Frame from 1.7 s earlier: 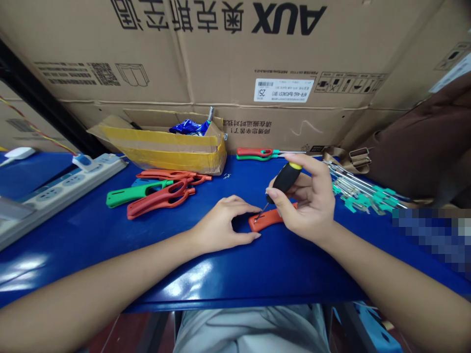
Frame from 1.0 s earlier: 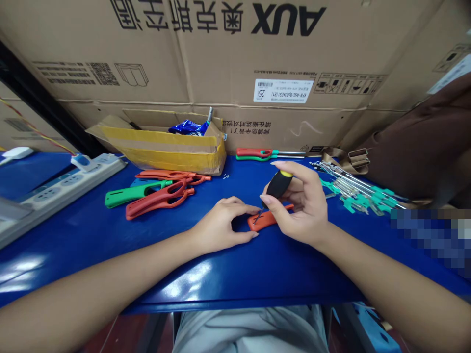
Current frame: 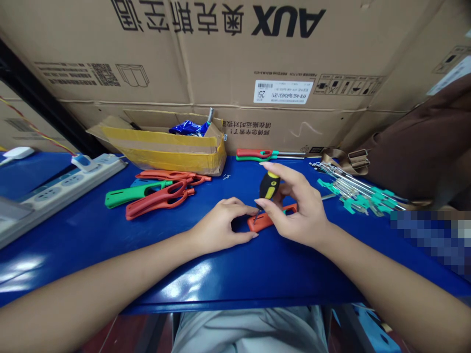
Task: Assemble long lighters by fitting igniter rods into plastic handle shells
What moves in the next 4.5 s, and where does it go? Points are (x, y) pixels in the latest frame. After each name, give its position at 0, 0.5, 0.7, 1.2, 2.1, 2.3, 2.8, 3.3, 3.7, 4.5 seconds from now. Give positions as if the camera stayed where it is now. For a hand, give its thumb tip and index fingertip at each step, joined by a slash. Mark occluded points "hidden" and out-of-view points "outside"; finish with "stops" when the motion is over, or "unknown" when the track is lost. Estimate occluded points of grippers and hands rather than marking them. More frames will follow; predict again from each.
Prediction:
black and yellow screwdriver: (268, 188) (269, 188) (276, 196) (273, 196) (268, 190) (264, 195) (269, 192) (279, 198) (281, 201) (276, 192)
right hand: (260, 203)/(264, 167) (270, 197)/(269, 164) (263, 205)/(264, 179) (278, 203)/(267, 178) (271, 198)/(258, 164) (261, 209)/(256, 173) (262, 199)/(259, 175) (262, 203)/(263, 179) (262, 207)/(261, 182) (271, 194)/(265, 173)

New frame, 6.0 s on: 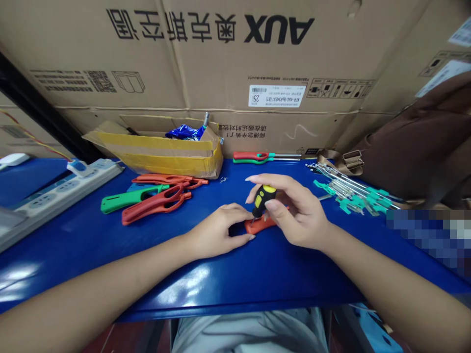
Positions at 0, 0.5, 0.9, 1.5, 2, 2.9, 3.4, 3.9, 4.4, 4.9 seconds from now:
right hand: (266, 204)/(250, 180) (260, 202)/(249, 185) (263, 200)/(250, 176) (265, 201)/(257, 182) (266, 197)/(254, 180) (257, 209)/(250, 185) (261, 204)/(250, 182) (266, 207)/(248, 181) (267, 204)/(245, 176) (264, 203)/(246, 173)

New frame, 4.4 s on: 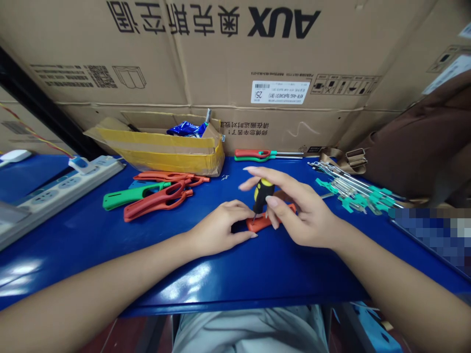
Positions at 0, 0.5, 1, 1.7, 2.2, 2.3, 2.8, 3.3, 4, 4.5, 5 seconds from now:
right hand: (270, 202)/(249, 173) (267, 200)/(250, 170) (266, 201)/(249, 169) (261, 206)/(249, 183) (265, 201)/(251, 180) (259, 206)/(249, 187) (256, 212)/(246, 193) (258, 206)/(250, 186) (270, 205)/(249, 186) (272, 199)/(248, 178) (269, 206)/(246, 184)

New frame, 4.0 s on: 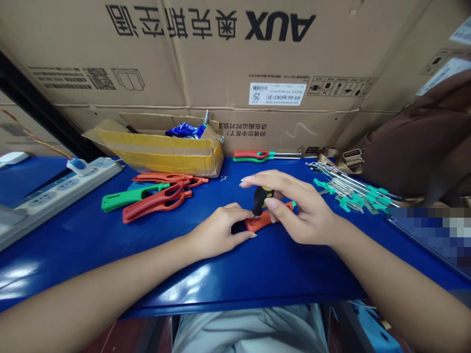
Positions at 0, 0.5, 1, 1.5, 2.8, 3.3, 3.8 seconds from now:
black and yellow screwdriver: (262, 199) (263, 197) (260, 200) (267, 198) (272, 204) (266, 199) (265, 201)
right hand: (268, 205)/(247, 186) (270, 199)/(246, 179) (267, 206)/(244, 185) (256, 207)/(254, 191) (254, 212)/(251, 189) (255, 203)/(249, 192) (261, 207)/(241, 188)

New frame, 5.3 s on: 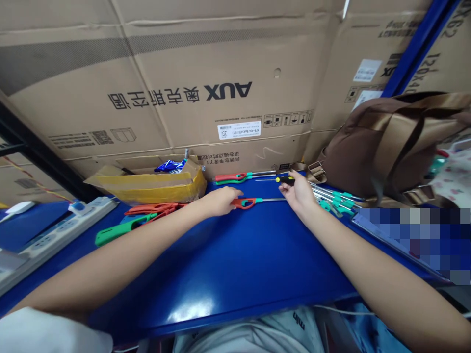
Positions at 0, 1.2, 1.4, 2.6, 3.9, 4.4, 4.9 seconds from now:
orange long lighter with metal rod: (247, 203) (238, 186) (238, 185) (232, 187) stops
red handle shell half: (135, 230) (135, 230) (135, 230) (135, 230) (157, 218) (155, 216) (166, 213)
red handle shell half: (134, 234) (134, 234) (134, 234) (134, 234) hidden hidden (178, 215)
left hand: (235, 207)/(242, 202) (231, 189)/(233, 184) (232, 192)/(236, 185) (193, 217)/(195, 217) (169, 220)/(162, 215) (160, 226)/(156, 227) (194, 223)/(193, 217)

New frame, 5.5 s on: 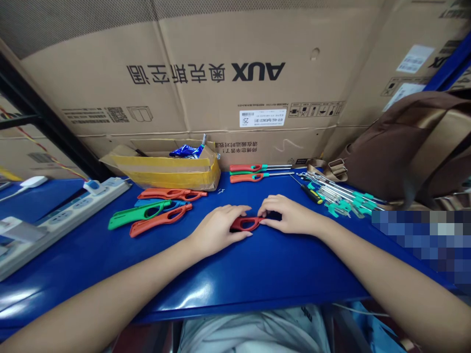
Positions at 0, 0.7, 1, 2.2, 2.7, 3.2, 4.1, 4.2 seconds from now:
red handle shell half: (242, 224) (250, 211) (252, 207) (252, 209) (253, 209) (250, 209) (255, 208) (255, 208)
red handle shell half: (242, 227) (250, 215) (252, 215) (256, 226) stops
left hand: (250, 236)/(252, 213) (237, 221)/(239, 205) (237, 221)/(238, 204) (238, 215)/(239, 207) (239, 221)/(248, 213) (238, 223)/(249, 218) (241, 224)/(249, 219) (242, 230)/(249, 220)
right hand: (262, 222)/(260, 221) (276, 210)/(273, 211) (277, 204)/(276, 210) (287, 224)/(292, 230) (276, 215)/(277, 213) (266, 220)/(264, 219) (286, 187)/(285, 187) (305, 178)/(303, 178)

